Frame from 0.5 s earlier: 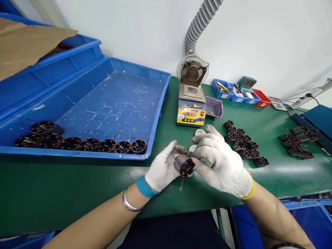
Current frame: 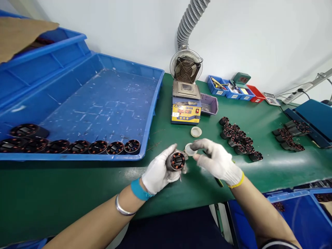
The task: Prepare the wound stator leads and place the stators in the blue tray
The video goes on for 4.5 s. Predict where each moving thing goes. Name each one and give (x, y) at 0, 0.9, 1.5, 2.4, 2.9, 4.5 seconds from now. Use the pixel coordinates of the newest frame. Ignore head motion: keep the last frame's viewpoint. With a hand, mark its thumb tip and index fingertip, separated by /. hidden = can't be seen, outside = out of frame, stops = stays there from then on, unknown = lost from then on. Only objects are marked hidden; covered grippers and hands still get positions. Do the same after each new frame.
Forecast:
black stator with copper windings: (176, 161) (178, 164) (173, 153) (194, 167) (200, 154) (201, 154)
right hand: (196, 154)/(192, 148) (187, 159)/(184, 162) (183, 162)/(184, 146) (190, 181)/(189, 155) (198, 159)/(201, 148) (203, 161)/(199, 147)

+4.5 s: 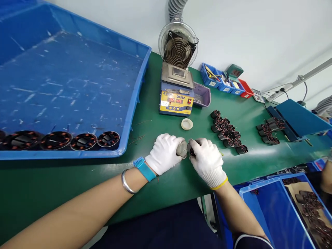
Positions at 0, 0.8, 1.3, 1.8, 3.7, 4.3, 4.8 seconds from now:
black stator with copper windings: (193, 149) hidden hidden (190, 115) outside stops
black stator with copper windings: hidden hidden hidden hidden (172, 162) (171, 159) (169, 155)
left hand: (184, 151)/(183, 143) (181, 137)/(175, 131) (182, 138)/(176, 132) (185, 140)/(171, 115) (171, 141)/(182, 157) (154, 134)/(159, 146) (132, 124)/(153, 139)

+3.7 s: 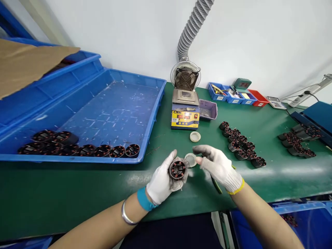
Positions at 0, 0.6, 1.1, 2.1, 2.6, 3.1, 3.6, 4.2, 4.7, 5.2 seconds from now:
black stator with copper windings: (177, 169) (174, 165) (171, 161) (169, 161) (168, 175) (171, 167) (174, 156) (175, 161) (174, 167) (173, 165)
left hand: (177, 151)/(186, 166) (164, 145)/(167, 155) (147, 138)/(160, 148) (164, 151)/(172, 146) unknown

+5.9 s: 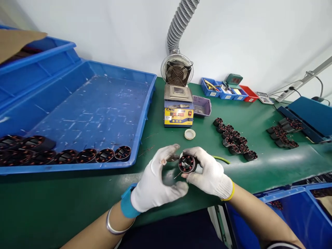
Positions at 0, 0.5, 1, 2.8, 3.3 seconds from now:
black stator with copper windings: (187, 163) (199, 157) (195, 162) hidden (182, 78)
left hand: (179, 168)/(177, 147) (189, 171)/(180, 143) (190, 162)/(188, 140) (186, 149)/(178, 137) (186, 149)/(178, 136)
right hand: (185, 174)/(183, 153) (201, 164)/(195, 147) (199, 167)/(193, 155) unknown

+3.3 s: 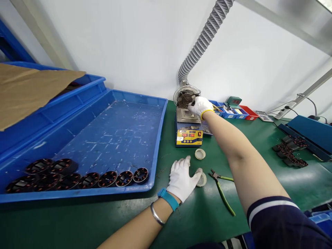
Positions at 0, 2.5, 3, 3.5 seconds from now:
black stator with copper windings: (192, 105) (103, 173) hidden hidden
right hand: (191, 105)/(195, 103) (197, 182)/(194, 183) (195, 191)/(192, 184) (220, 170)/(219, 171)

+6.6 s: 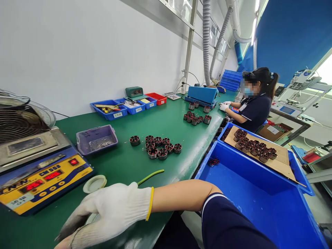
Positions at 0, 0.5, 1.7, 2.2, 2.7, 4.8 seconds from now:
right hand: outside/(65, 246) (76, 244)/(78, 221) outside unknown

